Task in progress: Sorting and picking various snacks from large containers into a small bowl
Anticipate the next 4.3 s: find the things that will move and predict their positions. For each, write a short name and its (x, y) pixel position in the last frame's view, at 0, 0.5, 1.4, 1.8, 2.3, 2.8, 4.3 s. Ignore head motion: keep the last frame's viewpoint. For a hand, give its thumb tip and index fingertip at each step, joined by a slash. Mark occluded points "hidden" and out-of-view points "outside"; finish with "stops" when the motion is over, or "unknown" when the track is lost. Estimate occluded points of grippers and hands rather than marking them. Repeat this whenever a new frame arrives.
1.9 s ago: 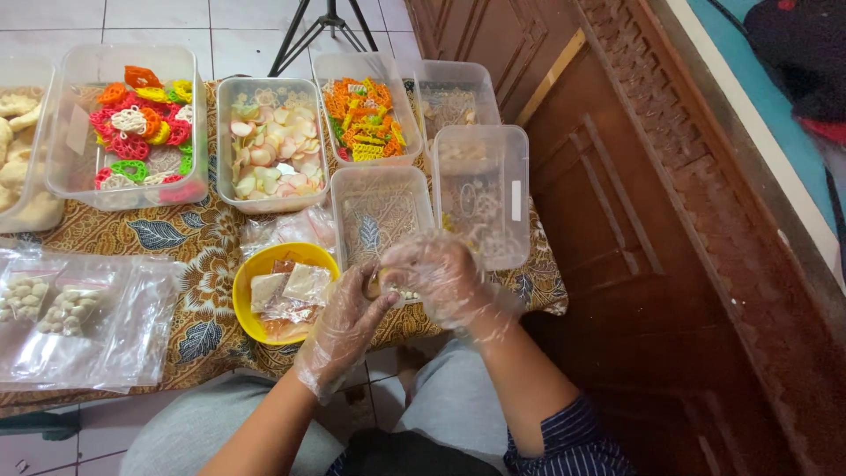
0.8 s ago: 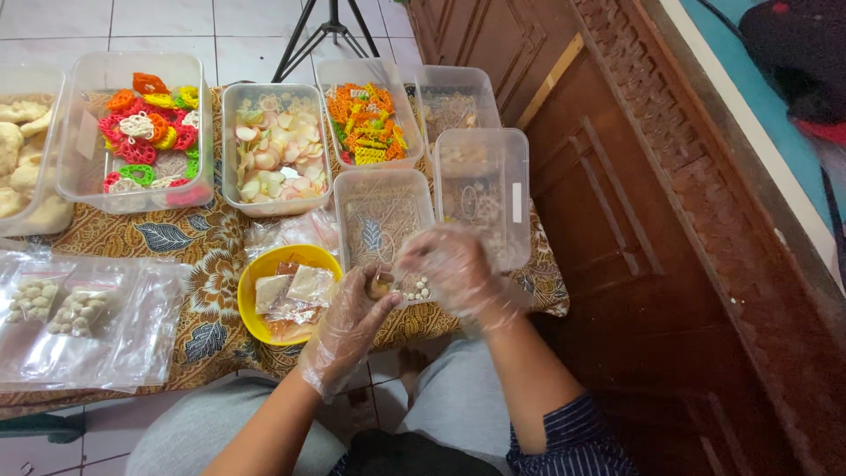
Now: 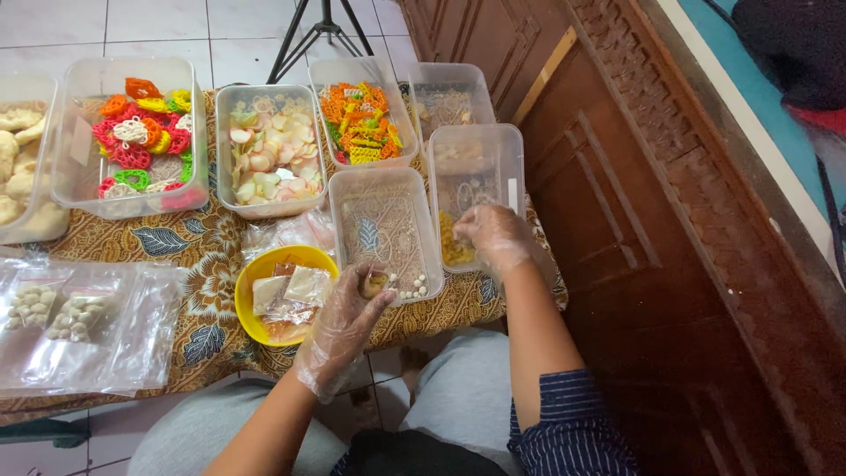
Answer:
left hand: (393, 292)/(383, 267) (393, 293)/(380, 272) (385, 294)/(382, 279) (372, 282)/(373, 265) (376, 286)/(371, 264) (372, 290)/(373, 272) (367, 286)/(366, 285)
right hand: (459, 227)/(450, 216) (390, 276)/(385, 271) (386, 274)/(390, 274) (374, 281)/(382, 266) (377, 281)/(389, 255) (371, 293)/(373, 279) (366, 287)/(368, 267)

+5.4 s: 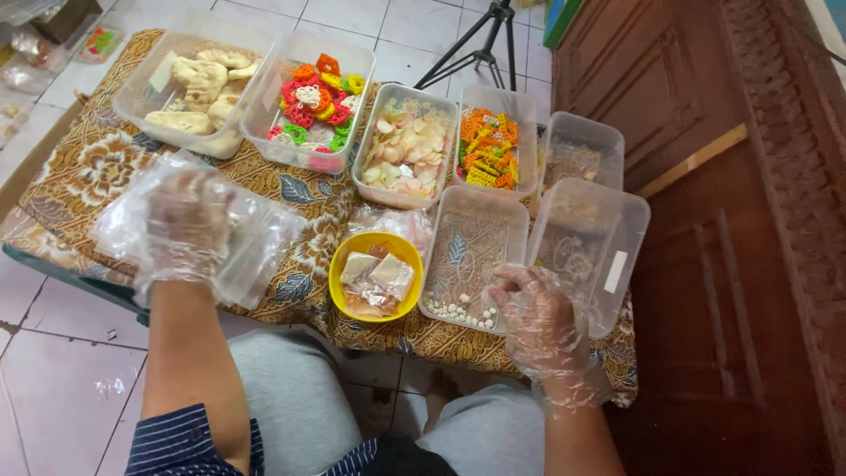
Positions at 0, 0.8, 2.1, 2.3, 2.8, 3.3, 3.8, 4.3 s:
small clear plastic bag: hidden hidden (369, 213) (365, 214) (436, 262) (449, 273) (457, 283) (446, 314)
left hand: (229, 193)/(212, 176) (347, 219)/(342, 218) (369, 195)/(360, 208) (363, 200)/(351, 205) (425, 264)/(424, 266) (464, 291)/(456, 242) (449, 288)/(455, 263) (412, 317)/(441, 300)
right hand: (491, 294)/(496, 275) (496, 283)/(499, 281) (441, 288)/(448, 274) (438, 279)/(453, 278) (447, 285)/(457, 259) (447, 283)/(459, 286) (454, 296)/(478, 274) (455, 341)/(453, 316)

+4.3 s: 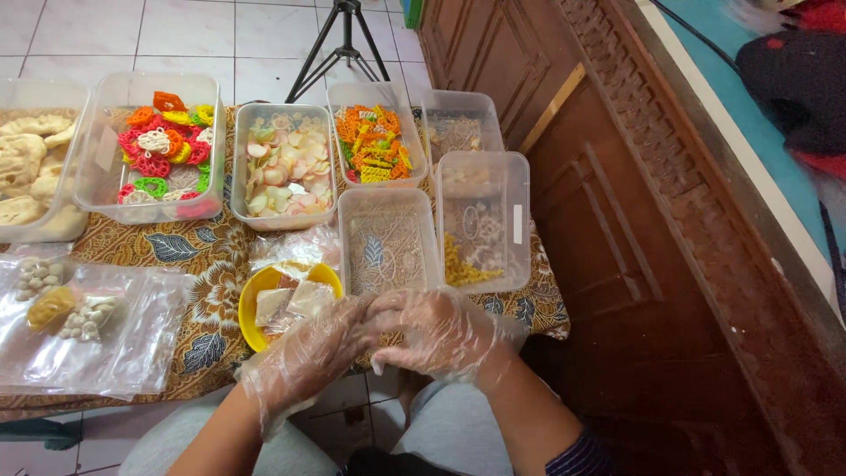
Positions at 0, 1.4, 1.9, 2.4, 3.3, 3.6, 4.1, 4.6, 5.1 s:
small clear plastic bag: (373, 328) (386, 296) (371, 293) stops
left hand: (344, 341)/(369, 313) (386, 317)/(386, 283) (376, 303)/(380, 271) (388, 309)/(384, 268) (394, 312)/(387, 272) (396, 316)/(389, 272) (395, 313)/(387, 271) (394, 311)/(387, 271) (385, 308)/(385, 273)
right hand: (383, 354)/(373, 330) (404, 284)/(411, 271) (476, 257)/(480, 249) (466, 250)/(470, 244) (490, 270)/(480, 266) (463, 262)/(463, 259) (452, 270)/(450, 265) (453, 242)/(456, 231) (455, 240)/(460, 232)

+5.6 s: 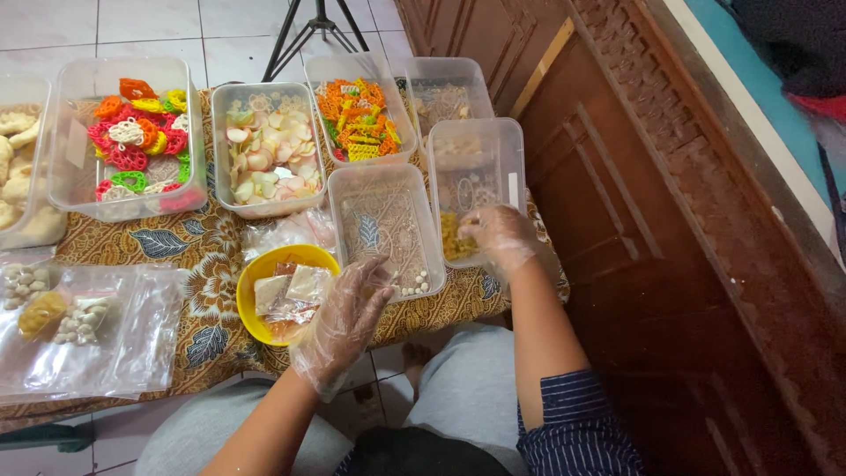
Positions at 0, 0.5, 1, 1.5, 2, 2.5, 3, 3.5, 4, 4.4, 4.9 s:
small clear plastic bag: (381, 279) (378, 278) (381, 278) (383, 277) (380, 278) (382, 277) (389, 280) (380, 280) (375, 285) (373, 284) (391, 265)
left hand: (390, 291)/(386, 256) (391, 292)/(383, 256) (394, 292)/(389, 256) (397, 294)/(392, 257) (388, 295)/(395, 263) (393, 291)/(389, 252) (403, 301)/(391, 258) (386, 294)/(389, 262) (393, 302)/(382, 259) (393, 297)/(383, 263) (411, 266)/(405, 246)
right hand: (460, 232)/(459, 229) (417, 251)/(409, 236) (464, 253)/(459, 246) (449, 237)/(442, 218) (464, 246)/(462, 227) (473, 223)/(471, 217) (420, 249)/(416, 233) (451, 246)/(445, 238) (454, 238)/(436, 227) (450, 250)/(437, 227) (459, 238)/(455, 233)

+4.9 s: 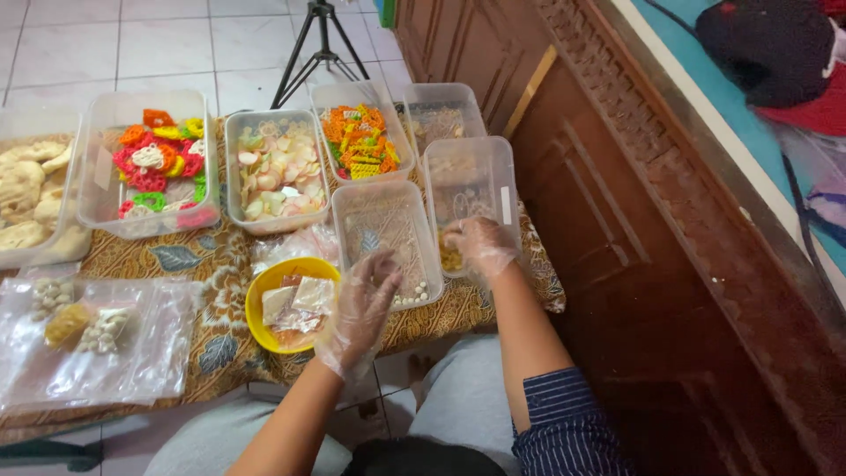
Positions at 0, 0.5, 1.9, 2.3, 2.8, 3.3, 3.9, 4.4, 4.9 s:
left hand: (400, 271)/(396, 253) (401, 286)/(386, 255) (388, 276)/(376, 250) (383, 275)/(384, 264) (390, 277)/(378, 252) (393, 282)/(380, 254) (379, 273)/(384, 264) (391, 279)/(378, 248) (381, 272)/(375, 248)
right hand: (449, 245)/(445, 241) (410, 263)/(410, 241) (382, 256)/(379, 243) (448, 257)/(454, 247) (440, 218)/(433, 213) (380, 268)/(390, 260) (456, 234)/(461, 228) (439, 231)/(439, 214) (430, 231)/(434, 213)

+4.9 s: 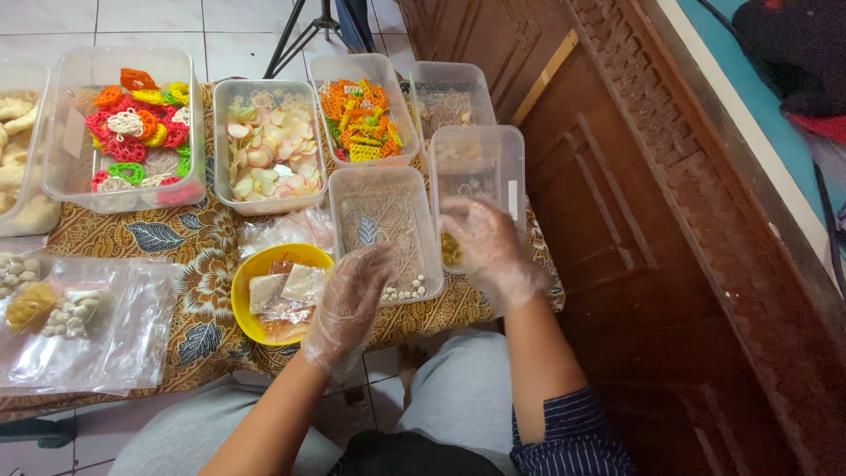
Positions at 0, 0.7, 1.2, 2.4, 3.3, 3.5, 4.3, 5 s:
left hand: (389, 270)/(384, 244) (399, 277)/(387, 241) (400, 281)/(391, 245) (399, 281)/(389, 241) (398, 278)/(395, 259) (400, 279)/(396, 259) (399, 280)/(391, 251) (404, 281)/(394, 245)
right hand: (442, 227)/(447, 209) (466, 215)/(451, 205) (399, 257)/(405, 249) (466, 225)/(462, 220) (457, 260)/(457, 250) (461, 253)/(456, 244) (412, 265)/(405, 259) (470, 243)/(464, 237)

